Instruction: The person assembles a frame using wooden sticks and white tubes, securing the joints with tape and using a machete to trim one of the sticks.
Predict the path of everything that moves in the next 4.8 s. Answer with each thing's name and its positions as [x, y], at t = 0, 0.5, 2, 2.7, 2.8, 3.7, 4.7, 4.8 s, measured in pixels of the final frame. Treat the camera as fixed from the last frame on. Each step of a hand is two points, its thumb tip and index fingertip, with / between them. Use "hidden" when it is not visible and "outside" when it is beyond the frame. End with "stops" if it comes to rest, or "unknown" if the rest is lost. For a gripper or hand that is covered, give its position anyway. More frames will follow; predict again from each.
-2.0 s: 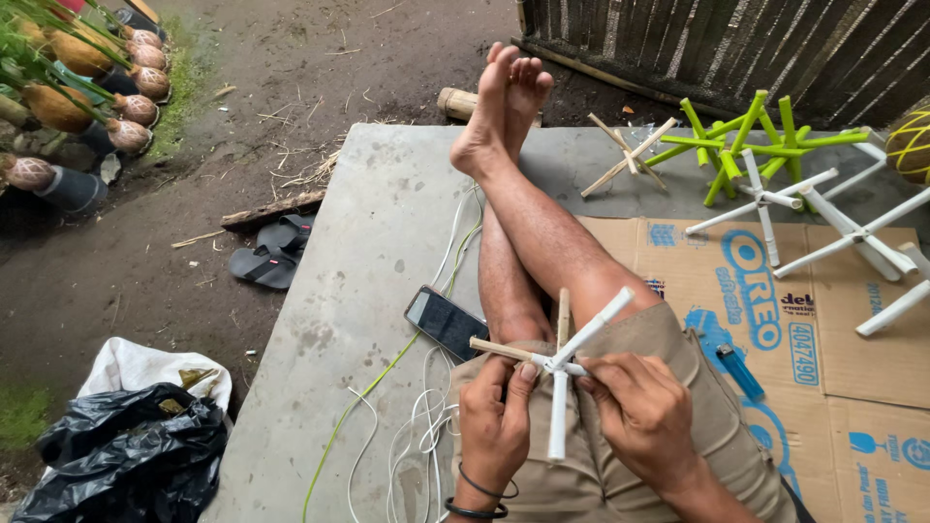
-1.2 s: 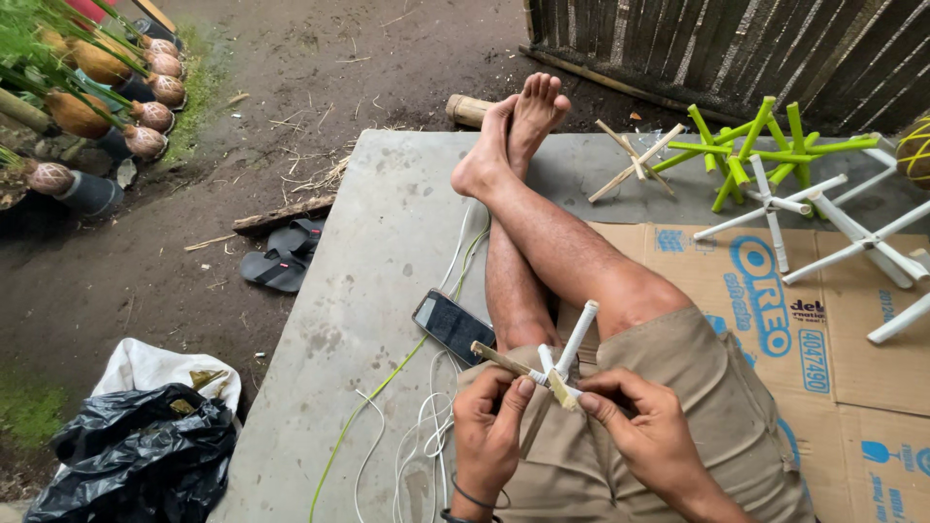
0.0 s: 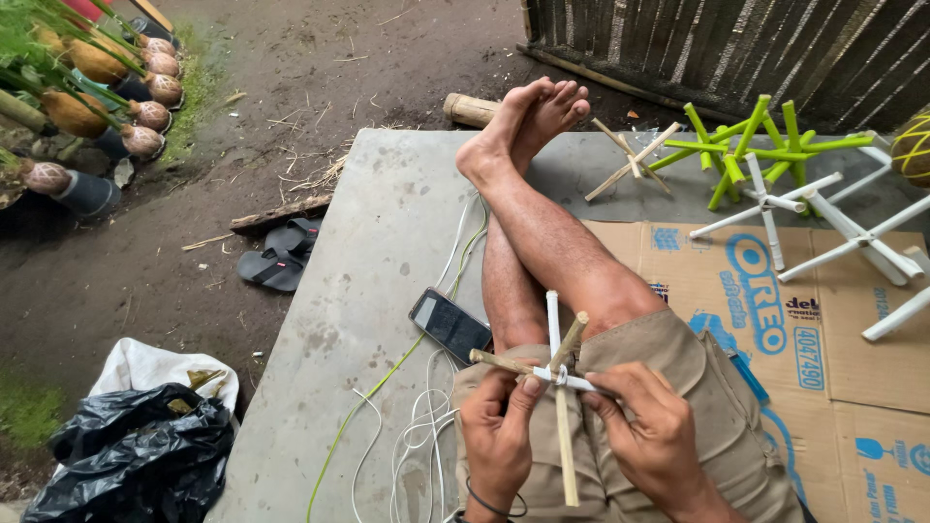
wooden stick cross frame partly wrapped in white: [557, 375] [569, 377] [560, 394] [561, 386] [567, 384] [564, 386] [576, 383] [578, 377]
left hand: [532, 381]/[537, 368] [544, 380]/[551, 370] [529, 390]/[533, 370] [533, 377]/[533, 388] [535, 380]/[539, 385] [528, 397]/[537, 391] [543, 384]/[544, 367] [542, 387]/[548, 370]
right hand: [591, 395]/[594, 379] [606, 381]/[615, 381] [591, 408]/[591, 398] [591, 418]/[601, 391] [604, 404]/[605, 387] [599, 402]/[602, 393] [610, 398]/[616, 381] [619, 390]/[619, 374]

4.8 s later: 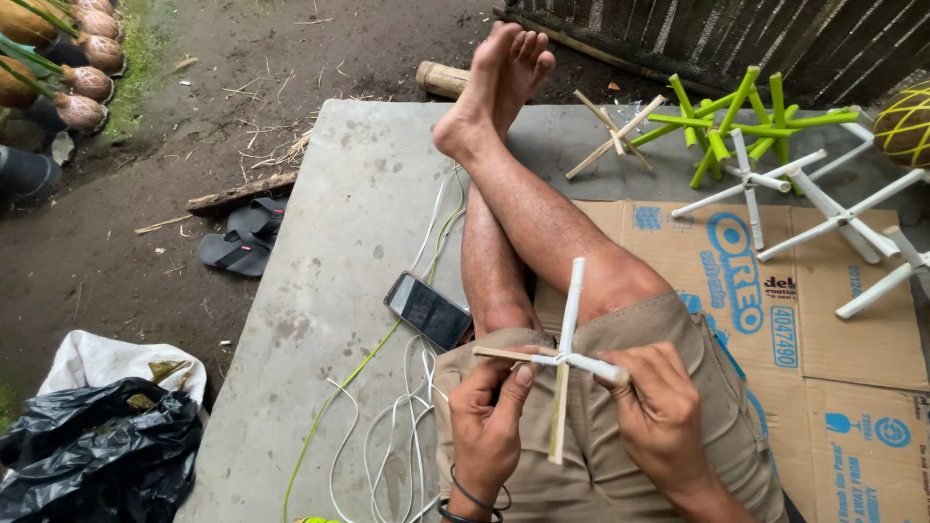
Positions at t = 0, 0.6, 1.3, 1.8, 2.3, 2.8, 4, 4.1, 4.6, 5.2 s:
left hand: [526, 370]/[533, 352] [512, 370]/[520, 368] [515, 346]/[519, 352] [531, 343]/[538, 335] [529, 355]/[535, 348] [531, 345]/[539, 348] [521, 359]/[530, 347] [523, 355]/[529, 359] [524, 360]/[531, 367] [523, 361]/[532, 355]
right hand: [605, 372]/[606, 355] [585, 384]/[587, 377] [588, 380]/[592, 365] [617, 359]/[613, 353] [598, 377]/[590, 390] [606, 369]/[601, 345] [588, 376]/[589, 358] [590, 371]/[591, 357] [588, 377]/[592, 360] [581, 377]/[585, 365]

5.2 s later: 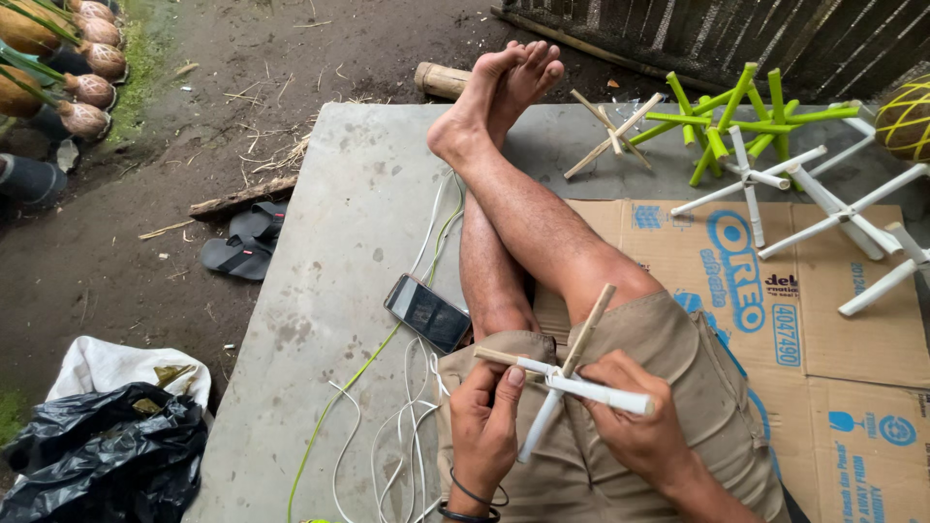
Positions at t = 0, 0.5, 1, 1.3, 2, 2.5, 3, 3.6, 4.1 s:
right hand: [575, 384]/[579, 372] [569, 402]/[578, 376] [597, 376]/[589, 360] [591, 390]/[587, 373] [580, 390]/[582, 378] [587, 383]/[598, 366] [593, 383]/[587, 366] [585, 377]/[589, 367] [593, 377]/[591, 368]

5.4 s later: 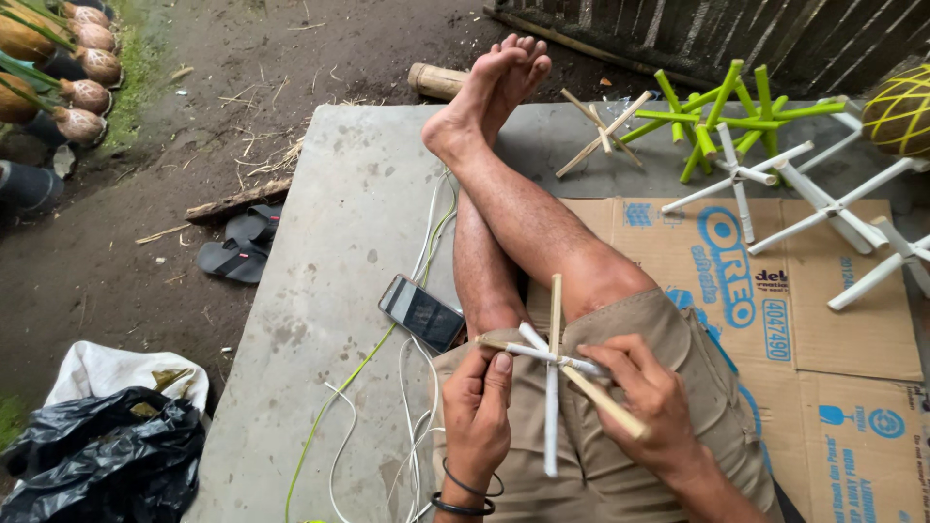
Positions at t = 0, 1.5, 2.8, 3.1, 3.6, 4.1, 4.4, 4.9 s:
wooden stick cross frame partly wrapped in white: [555, 360] [638, 358] [576, 375] [587, 359] [587, 365] [599, 364] [588, 358] [586, 372]
white cord: [405, 426] [387, 429] [369, 455] [367, 455] [376, 446] [383, 438] stops
left hand: [505, 355]/[520, 352] [560, 360]/[568, 365] [508, 361]/[520, 353] [513, 361]/[522, 353] [510, 360]/[524, 357] [533, 356]/[536, 362] [526, 351]/[538, 346] [507, 359]/[513, 365]
right hand: [597, 384]/[588, 352] [664, 369]/[681, 358] [609, 379]/[616, 370] [623, 359]/[629, 347] [635, 375]/[629, 367] [633, 378]/[634, 360] [636, 365]/[627, 351] [628, 372]/[621, 365]

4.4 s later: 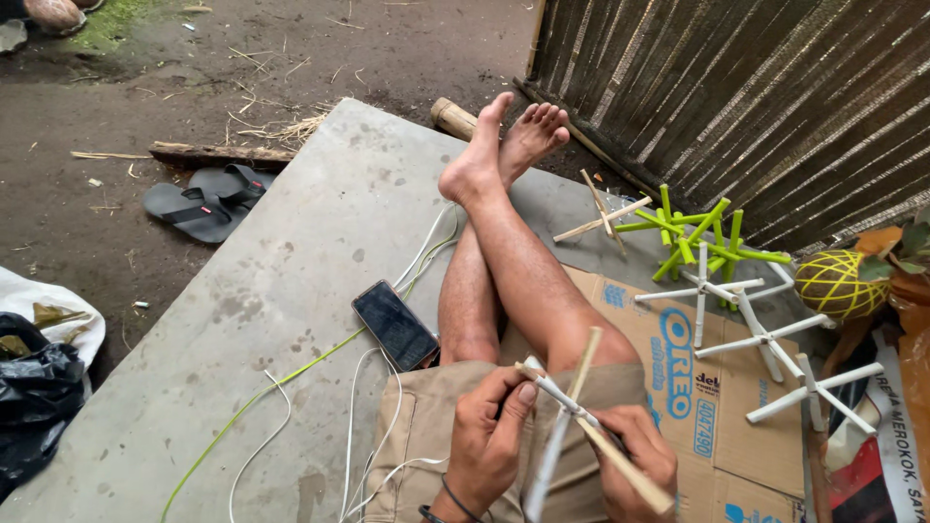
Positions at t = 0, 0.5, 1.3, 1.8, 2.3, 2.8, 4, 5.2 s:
wooden stick cross frame partly wrapped in white: [570, 408] [560, 422] [558, 411] [565, 420] [564, 405] [552, 414] [567, 405] [564, 410]
left hand: [530, 385]/[539, 384] [509, 387]/[510, 395] [509, 384]/[512, 390] [516, 381]/[516, 395] [508, 375]/[509, 383] stops
right hand: [597, 427]/[594, 413] [582, 433]/[577, 425] [569, 432]/[581, 416] [570, 442]/[583, 424] [582, 425]/[582, 413] [565, 443]/[569, 425] [586, 424]/[587, 411] [577, 420]/[582, 415]

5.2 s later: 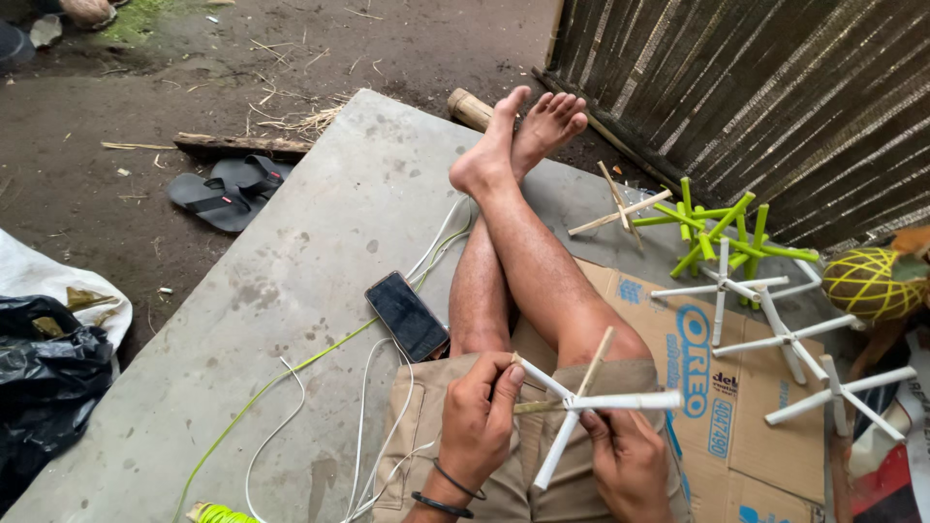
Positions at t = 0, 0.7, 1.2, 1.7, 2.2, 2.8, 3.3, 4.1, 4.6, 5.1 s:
wooden stick cross frame partly wrapped in white: [574, 404] [573, 404] [579, 404] [564, 424] [569, 421] [570, 409] [566, 404] [571, 427] [591, 445] [592, 459]
white cord: [360, 424] [367, 425] [365, 426] [365, 427] [357, 432] [357, 429] [360, 425] [357, 428] [344, 429] [337, 429]
left hand: [516, 366]/[520, 369] [515, 368]/[518, 369] [519, 378]/[523, 378] [508, 379]/[513, 378] [510, 380]/[511, 380] [510, 376]/[514, 377] [515, 378]/[519, 379] [518, 393]/[521, 397] [562, 420]/[554, 419] [567, 432]/[564, 424]
right hand: [588, 414]/[593, 409] [586, 422]/[593, 409] [594, 421]/[600, 410] [574, 441]/[582, 428] [578, 439]/[578, 427] [577, 435]/[585, 422] [584, 417]/[586, 408] [585, 434]/[582, 426] [612, 450]/[599, 446] [604, 470]/[580, 475]

